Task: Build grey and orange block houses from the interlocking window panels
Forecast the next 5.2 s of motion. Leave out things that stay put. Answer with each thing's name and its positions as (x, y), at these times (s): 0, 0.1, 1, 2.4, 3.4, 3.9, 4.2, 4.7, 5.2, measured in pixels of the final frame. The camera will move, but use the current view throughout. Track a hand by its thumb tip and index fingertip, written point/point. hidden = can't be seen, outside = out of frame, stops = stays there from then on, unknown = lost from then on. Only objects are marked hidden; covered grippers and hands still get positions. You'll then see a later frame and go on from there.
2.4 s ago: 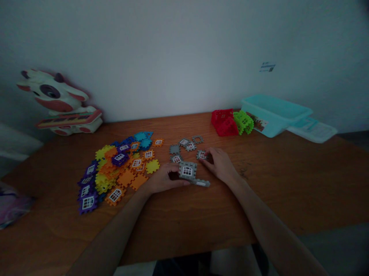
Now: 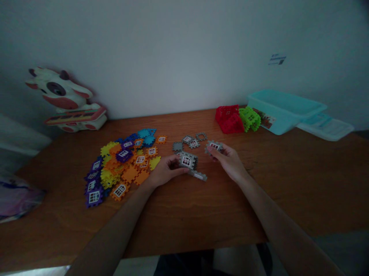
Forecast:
partly built grey block house: (189, 163) (188, 162) (188, 163) (187, 163) (187, 163) (189, 166) (187, 171) (186, 176) (187, 177)
grey window panel: (214, 147) (214, 148) (203, 158) (209, 152) (220, 153) (211, 153) (207, 158) (204, 165) (203, 167)
left hand: (189, 171)/(187, 165) (190, 169)/(186, 165) (193, 166)/(191, 163) (178, 152)/(181, 162) (180, 163)/(182, 151) (181, 167)/(187, 157) (182, 168)/(189, 164) (187, 172)/(193, 169) (189, 172)/(192, 171)
right hand: (208, 148)/(208, 149) (207, 149)/(207, 150) (199, 159)/(197, 157) (208, 150)/(213, 146) (218, 149)/(216, 142) (204, 153)/(204, 158) (202, 161)/(197, 157) (198, 169)/(194, 166) (197, 170)/(196, 170)

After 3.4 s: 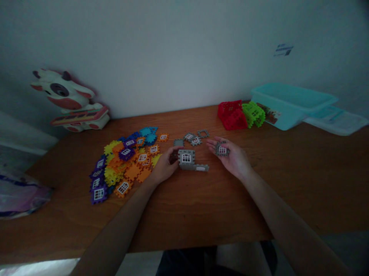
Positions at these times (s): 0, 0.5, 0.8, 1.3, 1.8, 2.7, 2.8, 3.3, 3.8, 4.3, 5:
partly built grey block house: (188, 160) (190, 164) (188, 168) (188, 174) stops
grey window panel: (222, 150) (212, 150) (208, 155) (206, 162) (205, 164) (204, 166) (206, 165) (205, 165) (203, 166) (203, 166) (200, 167)
left hand: (181, 161)/(183, 148) (182, 165)/(188, 154) (184, 165)/(190, 162) (189, 169)/(194, 166) (190, 169)/(194, 169) (189, 171)/(191, 171) (190, 171)/(193, 169) (191, 172)/(193, 171) (189, 171)/(193, 170) (193, 171)/(194, 169) (192, 169)/(195, 164)
right hand: (220, 145)/(217, 139) (205, 150)/(206, 155) (203, 159)/(199, 154) (199, 166)/(195, 163) (199, 167)/(197, 167) (198, 169)/(195, 167) (198, 169)/(195, 166) (197, 168)/(192, 166) (199, 170)/(203, 170) (199, 169)/(203, 170) (205, 153)/(203, 153)

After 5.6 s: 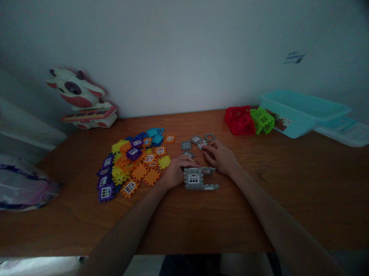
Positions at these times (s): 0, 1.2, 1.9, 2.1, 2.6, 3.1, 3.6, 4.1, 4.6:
partly built grey block house: (195, 179) (187, 173) (193, 170) (200, 169) (197, 164) stops
grey window panel: (208, 171) (200, 166) (206, 165) (212, 164) hidden hidden hidden hidden hidden
grey window panel: (202, 144) (222, 145) (234, 141) (233, 140) (215, 154) (212, 161) (212, 160) (210, 161) (208, 161)
left hand: (199, 171)/(201, 169) (167, 167)/(172, 162) (194, 181)/(194, 175) (200, 181)/(200, 174) (202, 173)/(201, 169) (204, 169)/(202, 164) (204, 168)/(201, 164) (203, 165)/(202, 164) (204, 166)/(202, 168)
right hand: (205, 153)/(202, 149) (220, 147)/(228, 137) (231, 139)/(239, 136) (232, 136)/(234, 135) (210, 155)/(209, 155) (207, 163)/(206, 159) (207, 161)/(206, 156) (205, 163)/(204, 157) (205, 168)/(203, 162)

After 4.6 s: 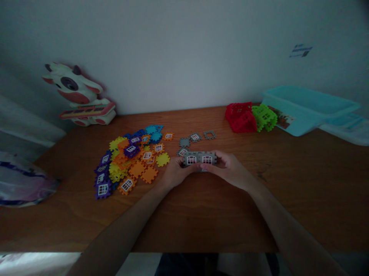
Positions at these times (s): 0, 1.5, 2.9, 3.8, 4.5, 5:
grey window panel: (207, 159) (206, 160) (209, 162) (207, 163) (197, 163) (195, 163)
grey window panel: (183, 153) (183, 153) (183, 153) (172, 155) (170, 147) (174, 148)
left hand: (202, 164)/(201, 165) (202, 169)/(202, 166) (182, 150)/(184, 160) (178, 156)/(178, 152) (170, 143)/(170, 139) (177, 147)/(175, 144)
right hand: (203, 166)/(201, 159) (208, 168)/(205, 167) (229, 138)/(219, 150) (212, 166)/(205, 158) (208, 155)/(205, 148) (214, 148)/(212, 141)

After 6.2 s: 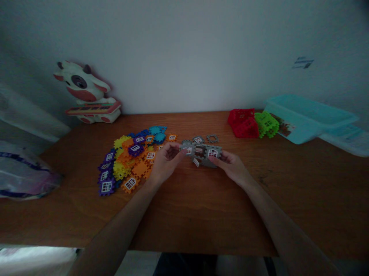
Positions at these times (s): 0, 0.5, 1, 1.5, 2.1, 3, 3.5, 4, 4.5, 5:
grey window panel: (197, 163) (195, 166) (196, 168) stops
grey window panel: (188, 150) (197, 155) (198, 156) (198, 155) (198, 155) stops
left hand: (188, 151)/(181, 149) (196, 156)/(192, 155) (197, 154)/(192, 156) (199, 160)/(197, 164) (199, 161)/(195, 166) (203, 161)/(202, 166) (196, 154)/(189, 143) (199, 152)/(200, 148) (203, 150)/(204, 148) (205, 149)/(207, 148)

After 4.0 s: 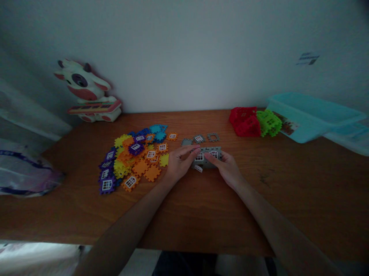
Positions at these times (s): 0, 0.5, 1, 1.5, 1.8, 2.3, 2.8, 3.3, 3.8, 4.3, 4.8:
left hand: (199, 151)/(201, 147) (203, 149)/(205, 147) (205, 148)/(207, 147) (204, 165)/(197, 144) (203, 162)/(192, 158) (201, 161)/(199, 166) (200, 160)/(197, 167) (202, 160)/(199, 166) (204, 159)/(201, 165) (205, 159)/(202, 163) (205, 162)/(203, 163)
right hand: (205, 154)/(204, 153) (206, 153)/(204, 152) (206, 153)/(204, 153) (206, 158)/(204, 155) (211, 160)/(209, 155) (207, 164)/(205, 156) stops

